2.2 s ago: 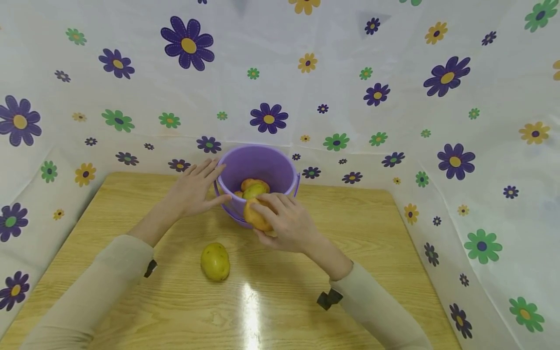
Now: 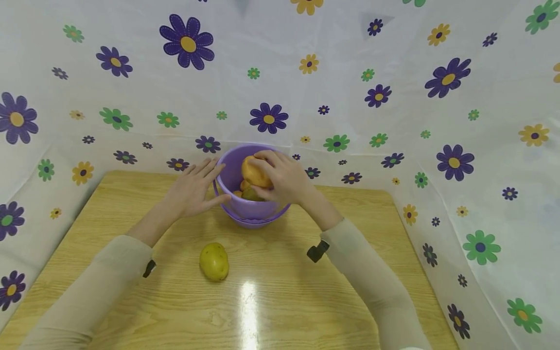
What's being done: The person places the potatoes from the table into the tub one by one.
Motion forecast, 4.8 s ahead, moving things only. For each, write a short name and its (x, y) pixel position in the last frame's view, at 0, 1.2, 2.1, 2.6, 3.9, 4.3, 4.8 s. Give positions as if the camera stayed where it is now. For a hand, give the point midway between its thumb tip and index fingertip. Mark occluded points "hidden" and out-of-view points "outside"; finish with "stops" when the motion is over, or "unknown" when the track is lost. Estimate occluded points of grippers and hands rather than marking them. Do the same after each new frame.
right hand: (253, 174) (251, 176) (251, 176) (251, 175) (255, 200) (255, 212) (247, 231)

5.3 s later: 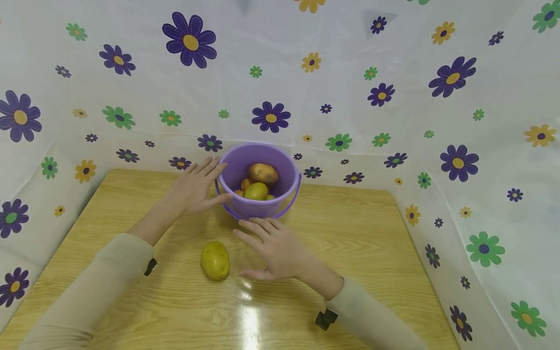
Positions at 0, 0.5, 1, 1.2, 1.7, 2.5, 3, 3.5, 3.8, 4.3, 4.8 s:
yellow potato with dark spots: (215, 262) (215, 262) (215, 262) (215, 262) (215, 261) (214, 262) (213, 264) (219, 267) (223, 267) (231, 264) (240, 261)
right hand: (240, 250) (233, 259) (220, 266) (217, 264) (213, 262) (211, 264) (211, 266) (218, 269) (222, 269) (229, 267) (238, 265)

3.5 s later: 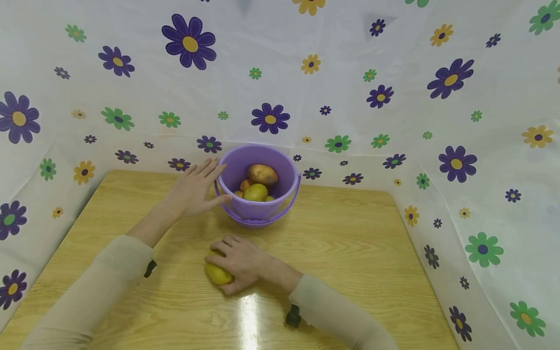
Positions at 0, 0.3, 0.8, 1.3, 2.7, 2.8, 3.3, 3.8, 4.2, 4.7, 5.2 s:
yellow potato with dark spots: (219, 268) (223, 269) (231, 266) (240, 262) (260, 240) (261, 237) (265, 214) (267, 196) (269, 186) (271, 177) (269, 172)
right hand: (218, 271) (221, 271) (228, 268) (237, 266) (254, 245) (255, 240) (259, 217) (262, 199) (264, 188) (265, 179) (264, 174)

